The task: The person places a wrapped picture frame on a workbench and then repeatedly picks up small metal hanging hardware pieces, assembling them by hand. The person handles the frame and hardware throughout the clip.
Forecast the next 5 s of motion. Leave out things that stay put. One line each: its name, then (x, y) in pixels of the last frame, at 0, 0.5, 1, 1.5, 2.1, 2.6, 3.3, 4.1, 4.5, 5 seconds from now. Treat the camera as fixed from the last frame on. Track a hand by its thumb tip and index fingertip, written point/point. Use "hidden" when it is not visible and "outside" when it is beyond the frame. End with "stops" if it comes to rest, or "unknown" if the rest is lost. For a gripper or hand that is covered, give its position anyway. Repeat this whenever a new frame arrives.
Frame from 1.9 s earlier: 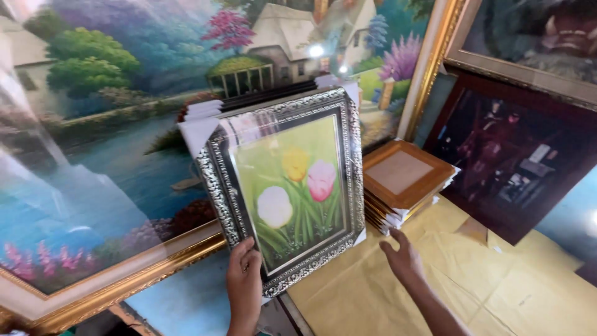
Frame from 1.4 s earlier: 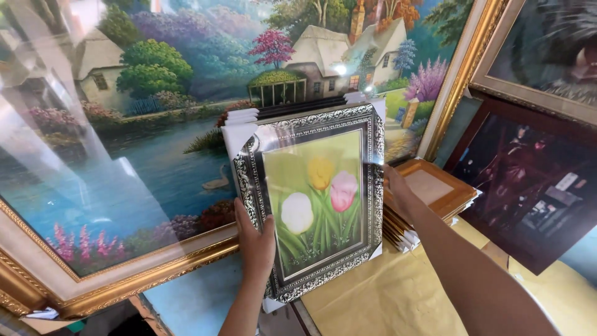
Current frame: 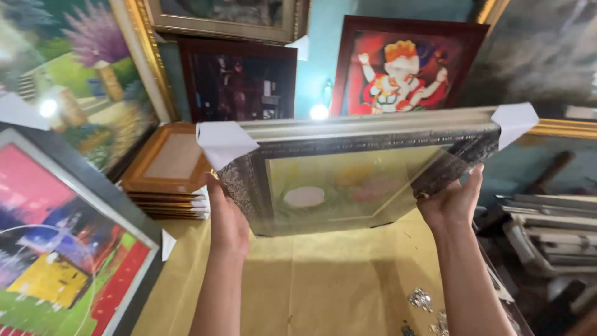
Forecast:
wrapped tulip picture frame: (347, 179) (352, 219) (330, 229) (317, 247) (311, 249) stops
left hand: (203, 169)/(225, 159) (257, 204)/(253, 178) (249, 225)/(245, 200) (257, 241)/(244, 233) (321, 268)/(304, 245) (281, 257)/(266, 236) (282, 256)/(266, 236) (365, 303)/(367, 288) (409, 324)/(410, 303) (407, 324)/(407, 307)
right hand: (479, 162)/(438, 147) (449, 210)/(433, 218) (409, 213)/(399, 203) (375, 244)/(386, 230) (356, 254)/(369, 236) (338, 258)/(353, 240) (348, 272)/(359, 252) (476, 305)/(467, 315) (433, 308)/(433, 303) (431, 307)/(434, 307)

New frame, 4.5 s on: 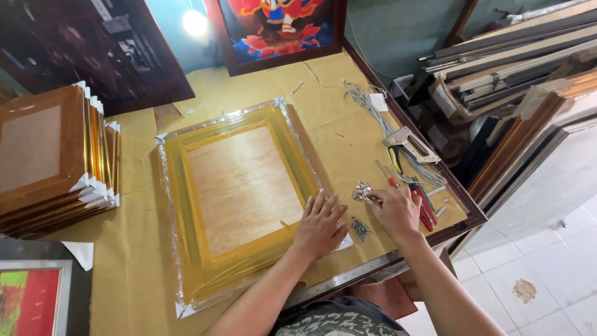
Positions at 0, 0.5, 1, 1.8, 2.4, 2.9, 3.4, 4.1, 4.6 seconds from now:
small metal hanger ring: hidden hidden (364, 196) (299, 221) (300, 222) (298, 222) (280, 223) hidden hidden
small metal hanger ring: hidden hidden hidden (359, 199) (348, 197) (313, 204) (286, 216) (278, 199) hidden
left hand: (349, 229)/(347, 208) (347, 230)/(345, 214) (288, 191)/(316, 187) (284, 193)/(315, 188) (285, 195)/(315, 190) (281, 195)/(313, 191) (257, 200)/(292, 193) (277, 197)/(277, 204) (280, 190)/(285, 199)
right hand: (370, 203)/(369, 198) (369, 202)/(372, 200) (366, 197)/(368, 197) (359, 198)/(362, 198) (344, 199)/(350, 199) (312, 203)/(311, 199) (285, 221)/(285, 216) (283, 203)/(276, 197) (298, 203)/(297, 191)

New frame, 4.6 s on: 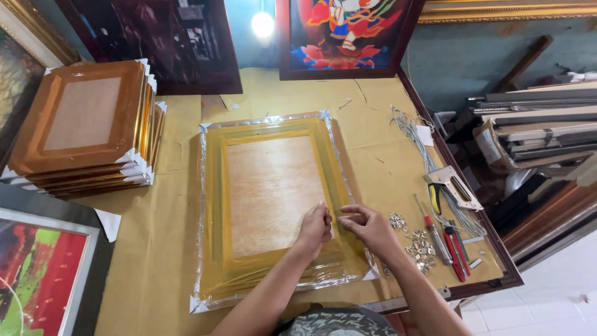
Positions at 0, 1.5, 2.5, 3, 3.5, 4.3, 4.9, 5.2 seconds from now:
small metal hanger ring: hidden (321, 236) (314, 237) (310, 237) (313, 220) (314, 216) stops
small metal hanger ring: hidden (323, 228) (312, 236) (302, 242) stops
small metal hanger clip: hidden hidden (332, 219) (324, 223) (318, 218) (316, 214) stops
left hand: (321, 204)/(326, 215) (320, 210)/(340, 208) (281, 211)/(301, 210) (286, 210)/(320, 198) (310, 217)/(315, 213) (315, 217)/(313, 217) (316, 219)/(315, 218) (314, 220)/(312, 213)
right hand: (340, 223)/(339, 210) (384, 229)/(384, 225) (336, 224)/(331, 213) (329, 228)/(324, 222) (321, 219)/(318, 218) (317, 215)/(315, 211) stops

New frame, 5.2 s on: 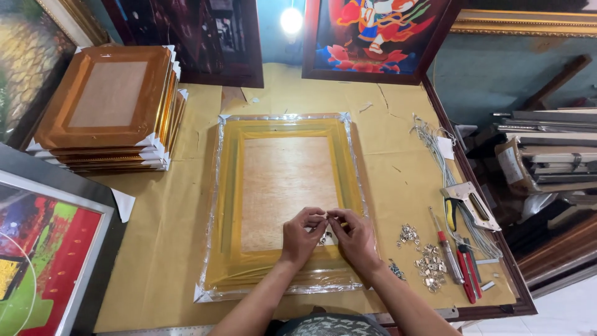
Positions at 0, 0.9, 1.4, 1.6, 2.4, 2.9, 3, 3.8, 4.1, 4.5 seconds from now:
small metal hanger ring: (326, 217) (325, 217) (326, 219) (328, 223) (318, 220) (309, 213) (309, 213) (309, 213) hidden hidden
small metal hanger clip: (327, 217) (327, 218) (328, 219) (330, 224) (320, 219) (314, 215) (314, 215) (314, 215) hidden hidden
left hand: (326, 222)/(324, 214) (324, 219)/(326, 214) (325, 224)/(317, 215) (326, 225)/(315, 216) (317, 223)/(325, 214) (309, 222)/(314, 206) (308, 221)/(312, 206) (307, 219)/(310, 207) (312, 220)/(315, 210) (313, 219)/(315, 211)
right hand: (331, 220)/(327, 215) (327, 222)/(324, 216) (331, 218)/(324, 220) (333, 217)/(327, 222) (333, 227)/(330, 221) (332, 230)/(328, 228) (334, 228)/(324, 227) (327, 234)/(331, 232) (333, 217)/(338, 215) (326, 231)/(327, 230)

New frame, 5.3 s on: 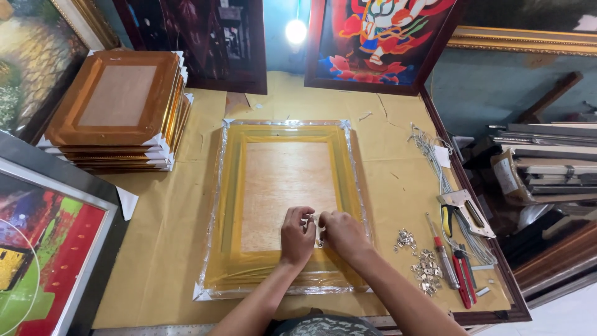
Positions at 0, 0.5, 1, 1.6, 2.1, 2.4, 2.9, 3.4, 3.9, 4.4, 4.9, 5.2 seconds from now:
left hand: (311, 221)/(314, 212) (314, 223)/(316, 215) (321, 224)/(321, 218) (322, 222)/(323, 215) (321, 220)/(323, 218) (320, 220)/(322, 219) (319, 224)/(320, 222) (322, 226)/(322, 223) (318, 221)/(320, 221) (317, 218)/(319, 220) (300, 211)/(297, 206) (301, 211)/(298, 207)
right hand: (325, 233)/(324, 228) (325, 232)/(325, 234) (327, 214)/(322, 208) (325, 217)/(322, 214) (324, 217)/(322, 218) (322, 217)/(323, 221) (322, 218)/(321, 221) (324, 218)/(321, 222) (323, 221)/(320, 220) (324, 221)/(324, 219) (325, 215)/(317, 215) (323, 213)/(321, 209)

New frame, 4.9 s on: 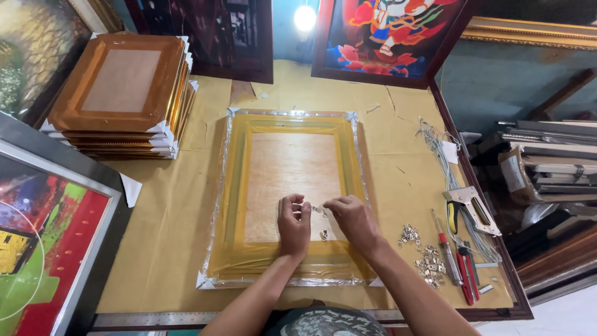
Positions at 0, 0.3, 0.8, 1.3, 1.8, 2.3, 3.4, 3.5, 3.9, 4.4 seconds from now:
small metal hanger clip: (324, 234) (324, 234) (323, 234) (330, 216) (333, 214) (330, 218) (331, 216) stops
left hand: (306, 203)/(303, 198) (307, 203)/(304, 199) (307, 203)/(306, 200) (312, 205)/(310, 202) (330, 215)/(329, 214) (330, 218)/(332, 215) (329, 220)/(328, 218) (329, 220)/(329, 218) (330, 220)/(332, 214) (332, 221)/(335, 215)
right hand: (331, 208)/(322, 207) (329, 206)/(327, 202) (328, 236)/(323, 227) (331, 219)/(330, 217) (331, 216)/(333, 204) (330, 218)/(333, 217) (333, 215)/(331, 218) stops

